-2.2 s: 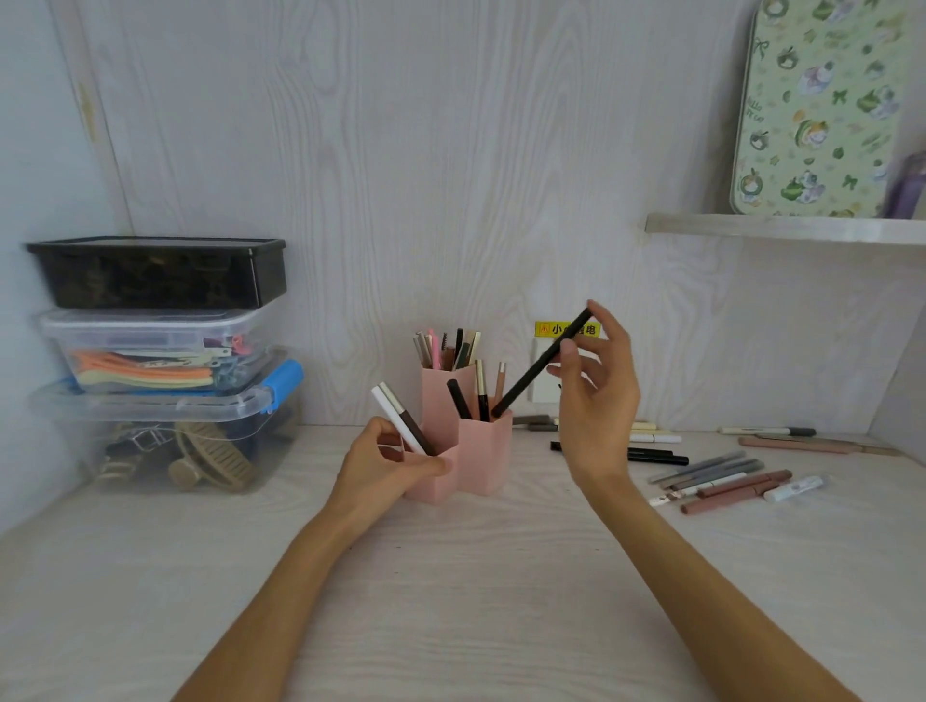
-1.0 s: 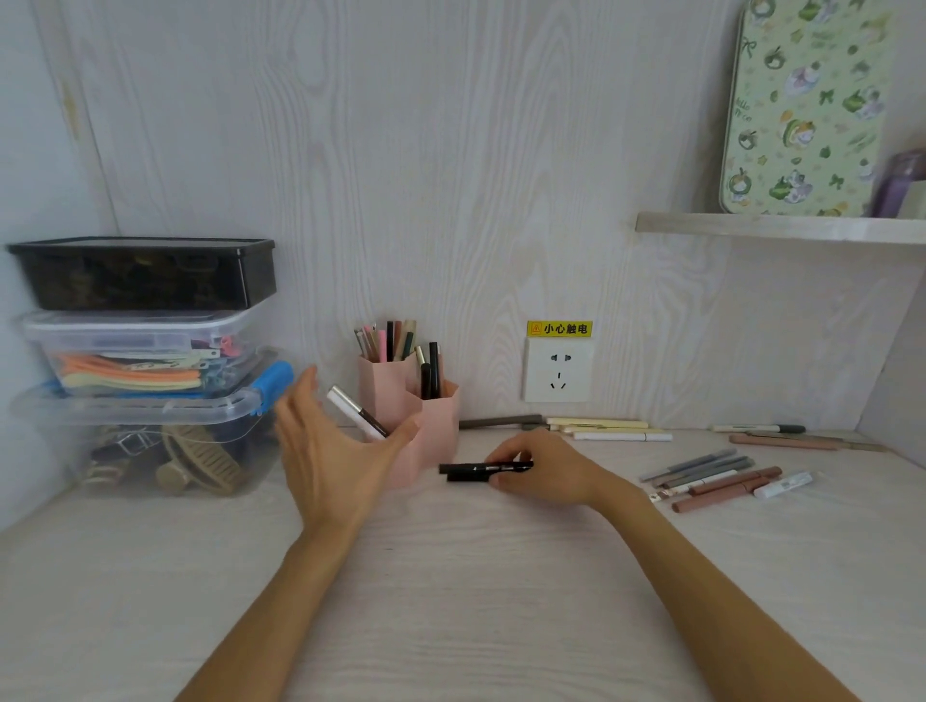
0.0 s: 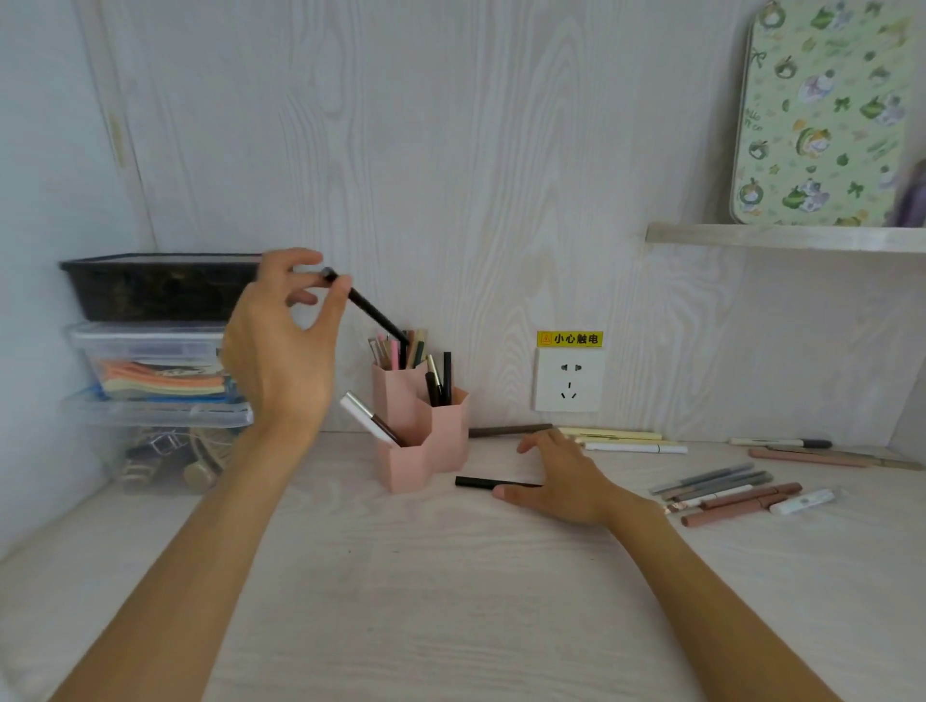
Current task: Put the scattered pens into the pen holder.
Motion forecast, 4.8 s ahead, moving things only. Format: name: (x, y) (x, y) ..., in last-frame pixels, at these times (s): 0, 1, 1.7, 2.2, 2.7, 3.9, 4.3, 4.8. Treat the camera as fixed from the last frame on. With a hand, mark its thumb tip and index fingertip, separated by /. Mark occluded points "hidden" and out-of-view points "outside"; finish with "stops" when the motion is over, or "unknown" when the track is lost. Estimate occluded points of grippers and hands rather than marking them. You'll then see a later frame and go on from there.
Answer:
pink pen holder: (420, 431) (416, 431) (414, 432) (414, 427) (447, 423) (447, 423) (447, 423) (439, 431)
black pen: (368, 307) (405, 349) hidden hidden hidden hidden hidden hidden
black pen: (499, 483) (533, 419) (419, 317) hidden hidden hidden hidden hidden
dark brown pen: (509, 430) (509, 430) (509, 430) (509, 430) (526, 450) (387, 390) (398, 410) (398, 410)
slim white pen: (635, 447) (635, 447) (635, 447) (635, 447) (635, 447) (570, 467) (571, 464) (549, 426)
left hand: (340, 269)/(314, 256) (403, 426)/(346, 397) (431, 440)/(408, 431) (438, 450)/(383, 412) (481, 454)/(493, 444) (374, 369)/(331, 339) (423, 419)/(391, 369) (436, 438)/(408, 432)
right hand: (492, 487)/(516, 446) (548, 416)/(541, 409) (423, 312)/(422, 280) (495, 376)/(488, 358) (676, 472)/(671, 455) (555, 473)/(546, 472) (569, 477)/(549, 452) (544, 428)/(543, 421)

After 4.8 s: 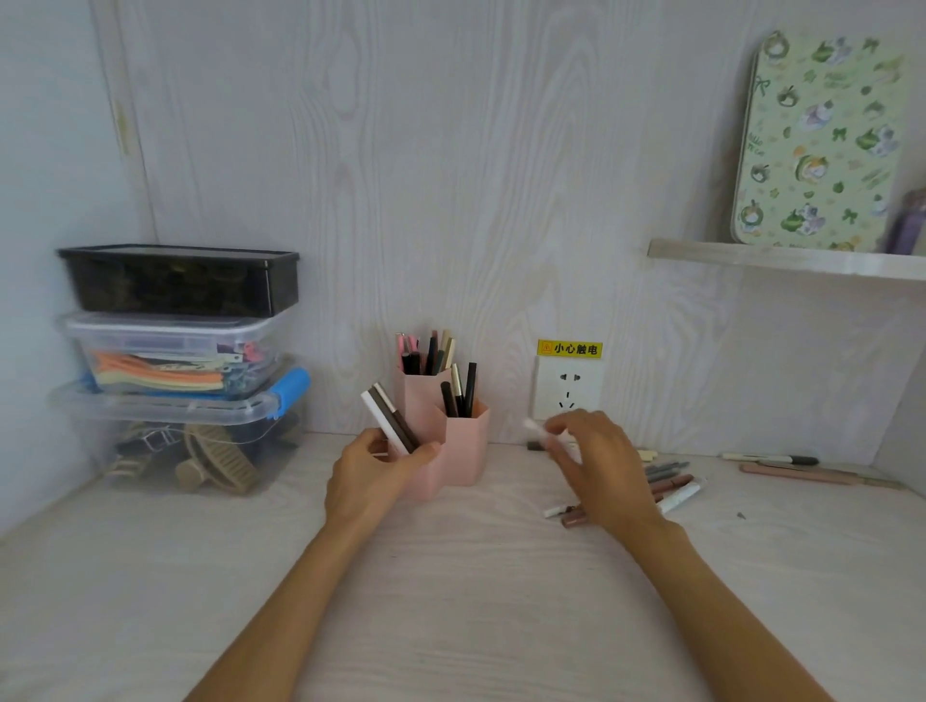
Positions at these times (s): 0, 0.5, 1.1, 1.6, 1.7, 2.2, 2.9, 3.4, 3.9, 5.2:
slim white pen: (550, 434) (475, 362) (446, 378) hidden hidden hidden hidden hidden hidden hidden
white printed pen: (561, 510) (561, 510) (561, 510) (561, 510) (561, 510) (527, 448) (401, 411) (399, 409) (399, 409) hidden
dusty rose pen: (586, 518) (586, 518) (586, 518) (586, 518) (586, 518) (575, 491) (538, 478) (540, 481) (493, 357) hidden
cream pen: (613, 451) (613, 451) (613, 451) (613, 451) (613, 451) (613, 451) (613, 451) (613, 451) (613, 451) (539, 475)
left hand: (435, 443)/(407, 436) (438, 443)/(408, 444) (439, 438)/(348, 393) (542, 485)/(547, 465) (552, 497)/(555, 477) (505, 432)/(505, 427) (378, 369)/(370, 358) (400, 408)/(364, 364) (442, 436)/(388, 427) (516, 484)/(517, 456)
right hand: (543, 436)/(542, 430) (487, 341)/(496, 311) (473, 387)/(448, 346) (617, 471)/(588, 472) (618, 468)/(600, 473) (558, 491)/(547, 484) (523, 473)/(515, 466) (515, 472)/(513, 464) (535, 333)/(550, 314) (559, 471)/(540, 464)

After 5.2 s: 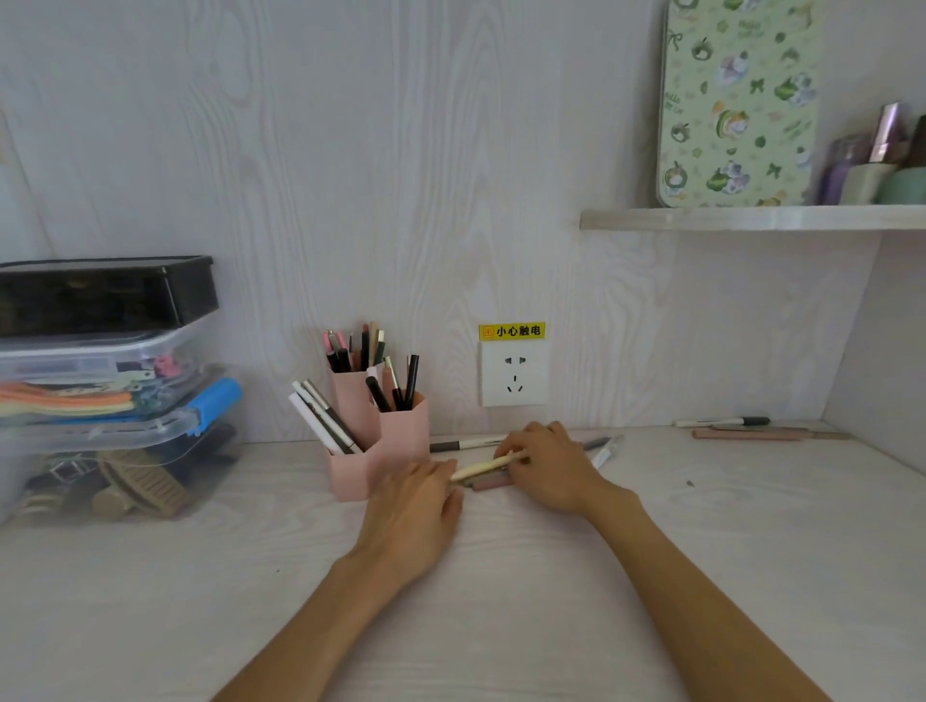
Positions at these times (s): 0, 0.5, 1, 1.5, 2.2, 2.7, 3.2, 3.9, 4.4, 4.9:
cream pen: (489, 465) (472, 444) (295, 404) (326, 415) stops
cream pen: hidden (469, 478) (478, 469) (462, 408) (431, 361) (400, 377) (391, 378) stops
gray pen: hidden (478, 504) (478, 504) (478, 504) (478, 504) (478, 504) (478, 504) (457, 461) (294, 348) (338, 346)
gray and silver pen: hidden hidden hidden (511, 474) (511, 474) (511, 474) (511, 474) (529, 469) (553, 449) (494, 465)
left hand: (461, 477)/(463, 448) (451, 438)/(453, 427) (259, 362)/(231, 348) (352, 427)/(310, 373) (381, 446)/(326, 442) (378, 447)/(325, 439) (373, 449)/(329, 449) (416, 438)/(421, 431) (233, 333)/(224, 315) (353, 356)/(353, 351)
right hand: (509, 458)/(492, 453) (489, 466)/(481, 454) (482, 467)/(476, 464) (472, 415)/(468, 414) (433, 344)/(435, 339) (382, 351)/(393, 346) (454, 338)/(442, 338) (505, 498)/(491, 472) (477, 461)/(461, 463) (502, 453)/(477, 443)

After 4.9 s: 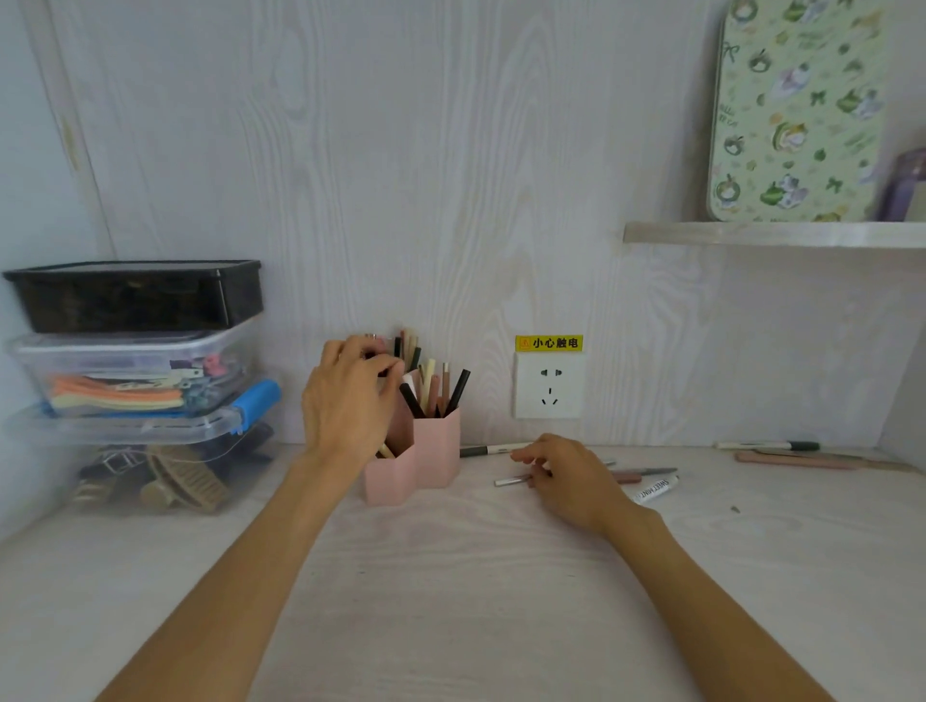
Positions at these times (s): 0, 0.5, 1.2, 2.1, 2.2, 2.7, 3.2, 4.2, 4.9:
dusty rose pen: (615, 478) (615, 478) (546, 498) (487, 505) (488, 505) (486, 499) (388, 452) (373, 412) (373, 412)
gray and silver pen: (528, 478) (534, 480) (577, 405) (402, 357) hidden hidden hidden hidden hidden
slim gray pen: (648, 472) (648, 472) (648, 472) (648, 472) (648, 472) (577, 450) (545, 466) (530, 454) (561, 410)
thick white marker: (655, 489) (655, 489) (655, 489) (655, 489) (655, 489) (655, 489) (655, 489) (655, 489) (485, 506)
left hand: (393, 362)/(392, 357) (515, 476)/(514, 477) (502, 503)/(498, 498) (433, 502)/(432, 495) (435, 502)/(435, 494) (432, 501)/(432, 496) (352, 400)/(353, 381) (471, 446)/(465, 457) (460, 512)/(457, 503)
right hand: (537, 466)/(510, 455) (521, 484)/(517, 480) (614, 385)/(636, 363) (405, 355)/(405, 372) (418, 358)/(408, 368) (580, 454)/(572, 434) (525, 468)/(520, 461) (501, 448)/(494, 445) (598, 402)/(594, 396)

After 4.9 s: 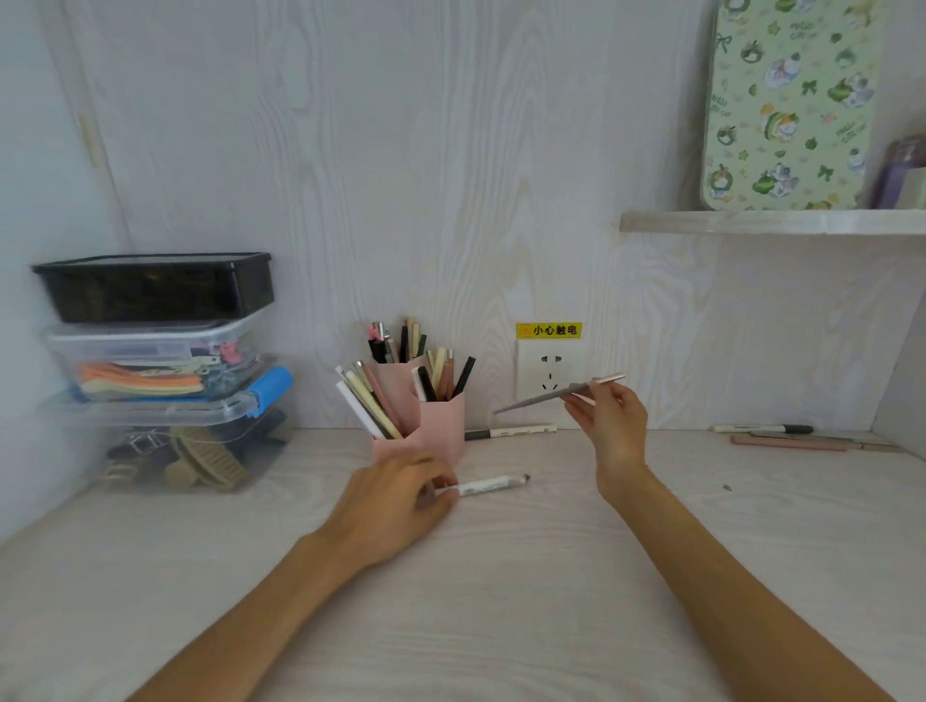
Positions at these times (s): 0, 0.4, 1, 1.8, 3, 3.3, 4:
slim gray pen: (557, 394) (481, 319) (418, 286) hidden hidden hidden hidden
thick white marker: (485, 485) (433, 491) (436, 488) (431, 488) (391, 395) (394, 404) (394, 404)
white pen with gray cap: (511, 431) (511, 431) (511, 431) (490, 432) (487, 455) (504, 422) (449, 362)
left hand: (460, 489)/(458, 482) (397, 498)/(393, 485) (391, 486)/(368, 477) (386, 487)/(385, 477) (405, 406)/(363, 362) (415, 446)/(369, 432) (420, 449)/(374, 425)
right hand: (593, 385)/(589, 380) (518, 303)/(548, 280) (445, 265)/(465, 230) (504, 441)/(496, 422) (482, 452)/(490, 445) (503, 424)/(493, 408) (463, 339)/(460, 308)

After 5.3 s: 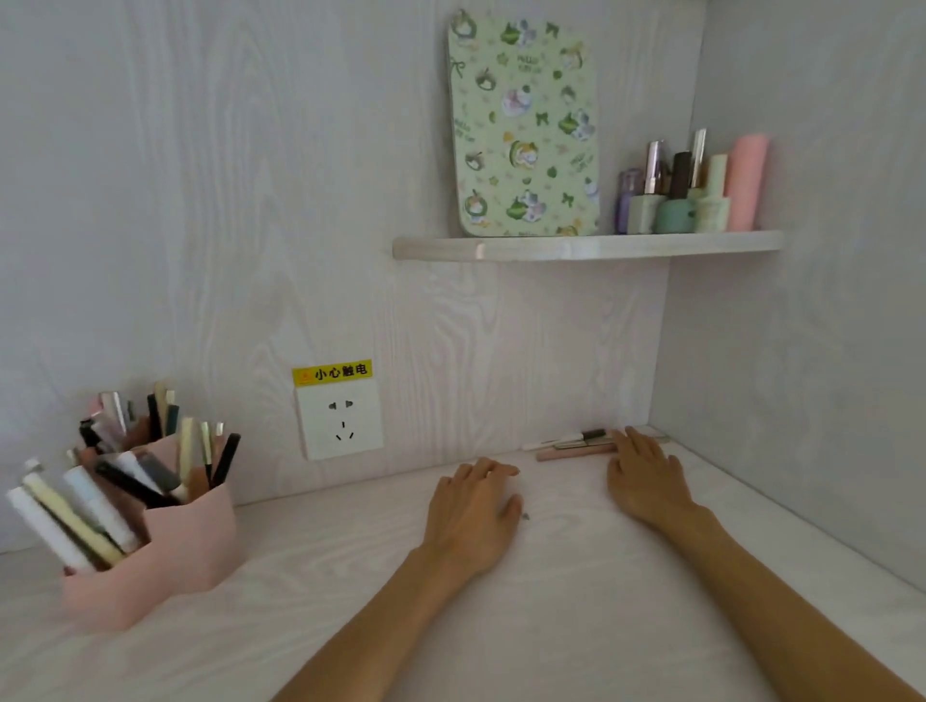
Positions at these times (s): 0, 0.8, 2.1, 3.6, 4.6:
pink pen holder: (159, 538) (159, 538) (159, 538) (159, 538) (193, 524)
slim gold pen: (648, 441) hidden (182, 347) hidden hidden
light pink pen: (576, 453) (500, 491) (290, 582) (32, 390) hidden
gray pen with silver tip: (582, 446) (497, 484) (268, 545) (284, 560) (300, 537)
left hand: (518, 487)/(518, 458) (477, 485)/(483, 468) (237, 579)/(244, 566) outside (198, 556)/(147, 527)
right hand: (615, 458)/(612, 425) (524, 484)/(502, 472) (189, 297)/(234, 249) (332, 541)/(300, 534) (299, 531)/(289, 531)

